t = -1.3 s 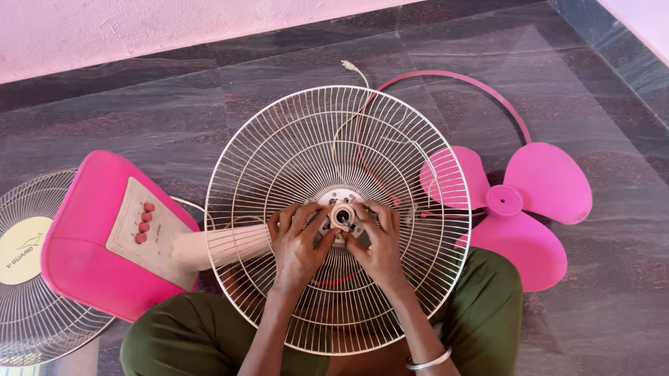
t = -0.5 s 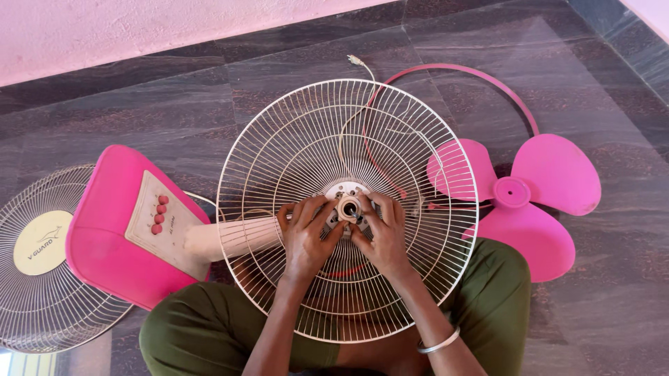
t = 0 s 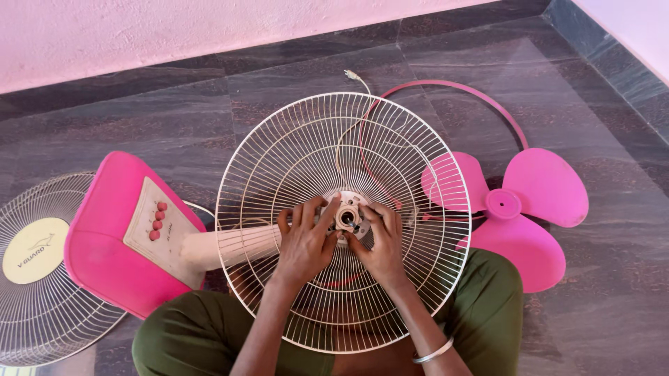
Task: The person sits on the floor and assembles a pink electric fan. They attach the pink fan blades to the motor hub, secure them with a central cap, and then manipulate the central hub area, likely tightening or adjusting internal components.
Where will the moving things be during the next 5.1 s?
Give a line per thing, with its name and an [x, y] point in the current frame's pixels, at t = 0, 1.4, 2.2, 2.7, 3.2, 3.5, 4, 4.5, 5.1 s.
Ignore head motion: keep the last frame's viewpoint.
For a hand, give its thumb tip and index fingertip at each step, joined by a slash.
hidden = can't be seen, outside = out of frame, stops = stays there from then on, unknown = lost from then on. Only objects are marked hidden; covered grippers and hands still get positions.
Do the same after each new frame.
left hand: [337, 232]/[336, 197] [335, 233]/[349, 201] [340, 233]/[347, 201] [343, 232]/[346, 201] [346, 233]/[343, 201] [346, 232]/[338, 202] [348, 235]/[338, 205] [353, 231]/[337, 208] [360, 224]/[336, 223]
right hand: [345, 235]/[360, 204] [348, 236]/[361, 209] [353, 233]/[360, 204] [356, 232]/[361, 205] [358, 229]/[361, 203] [359, 229]/[359, 202] [360, 230]/[366, 210] [365, 226]/[361, 210] [367, 227]/[365, 200]

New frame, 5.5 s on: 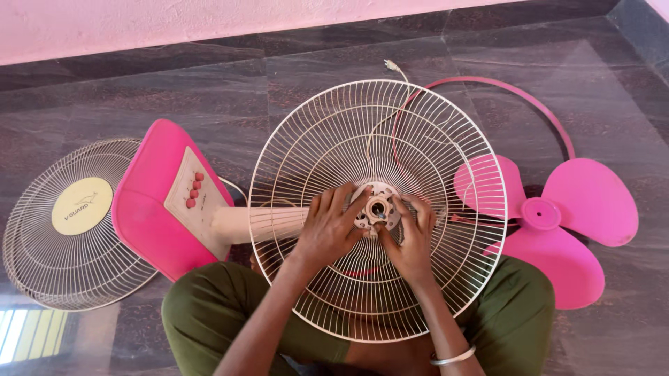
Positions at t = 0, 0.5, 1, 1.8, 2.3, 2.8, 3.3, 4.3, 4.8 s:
left hand: [367, 230]/[364, 189] [373, 227]/[368, 192] [381, 225]/[364, 196] [385, 229]/[351, 205] [387, 207]/[361, 221] [357, 228]/[356, 187] [363, 228]/[356, 189] [362, 222]/[346, 188] [385, 221]/[362, 211]
right hand: [376, 225]/[393, 196] [393, 224]/[395, 202] [395, 223]/[397, 204] [390, 227]/[392, 207] [395, 226]/[392, 206] [390, 226]/[390, 207] [388, 224]/[390, 206] [391, 222]/[393, 204] [392, 221]/[392, 206]

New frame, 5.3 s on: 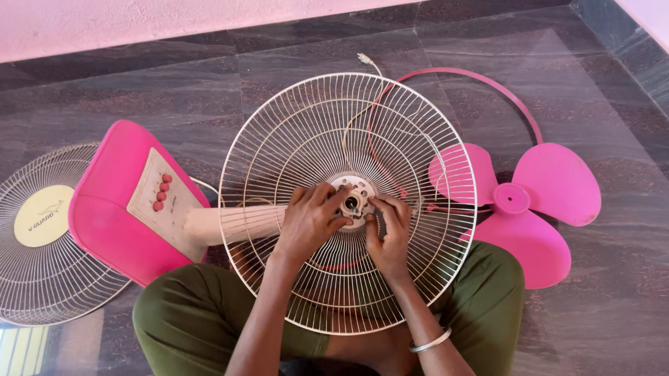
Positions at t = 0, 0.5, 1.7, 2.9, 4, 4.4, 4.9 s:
left hand: [349, 222]/[345, 188] [361, 215]/[334, 208] [349, 224]/[333, 195] [346, 224]/[333, 198] [344, 223]/[333, 206] [343, 222]/[332, 200] [340, 223]/[333, 213]

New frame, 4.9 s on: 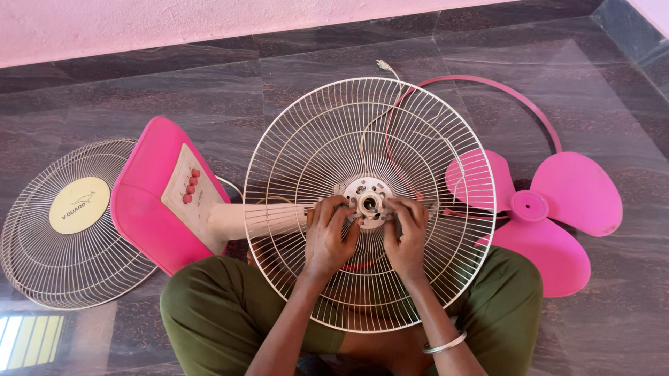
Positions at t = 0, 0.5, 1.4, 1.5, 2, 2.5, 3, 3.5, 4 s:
left hand: [358, 221]/[351, 211] [359, 226]/[355, 218] [363, 220]/[347, 198] [364, 222]/[350, 198] [364, 221]/[349, 202] [367, 223]/[351, 195] [366, 221]/[353, 206] [366, 220]/[354, 201] [360, 222]/[355, 214]

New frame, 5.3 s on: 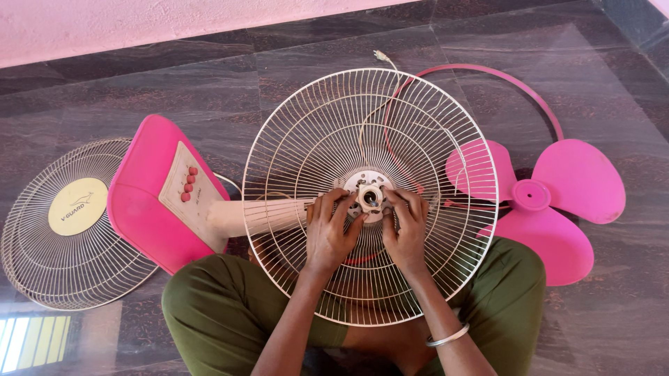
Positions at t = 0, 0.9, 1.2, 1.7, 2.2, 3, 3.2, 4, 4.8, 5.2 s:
left hand: [363, 216]/[352, 195] [363, 213]/[352, 192] [361, 211]/[354, 190] [366, 214]/[353, 194] [363, 215]/[348, 192] [362, 216]/[350, 194] [361, 217]/[349, 196] [363, 209]/[354, 185] [357, 207]/[355, 180] [358, 204]/[353, 190]
right hand: [386, 210]/[385, 191] [383, 211]/[381, 190] [382, 211]/[379, 187] [384, 212]/[384, 184] [384, 209]/[384, 186] [382, 210]/[384, 186] [378, 212]/[380, 187] [372, 197]/[380, 184] [366, 212]/[381, 180] [365, 211]/[382, 184]

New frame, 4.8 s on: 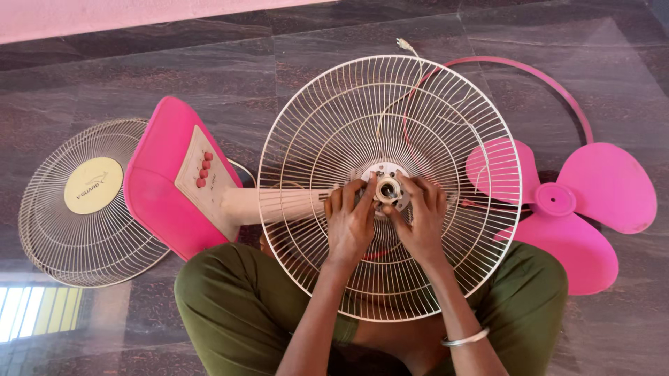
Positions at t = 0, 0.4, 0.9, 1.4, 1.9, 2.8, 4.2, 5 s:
left hand: [373, 203]/[373, 176] [374, 200]/[371, 186] [383, 208]/[374, 184] [377, 207]/[375, 180] [377, 206]/[375, 178] [391, 211]/[374, 183] [391, 206]/[374, 180] [376, 207]/[372, 178]
right hand: [382, 209]/[400, 176] [381, 208]/[400, 181] [395, 205]/[400, 182] [394, 208]/[405, 178] [388, 208]/[405, 184] [400, 205]/[408, 182] [397, 200]/[402, 179] [401, 200]/[411, 175]

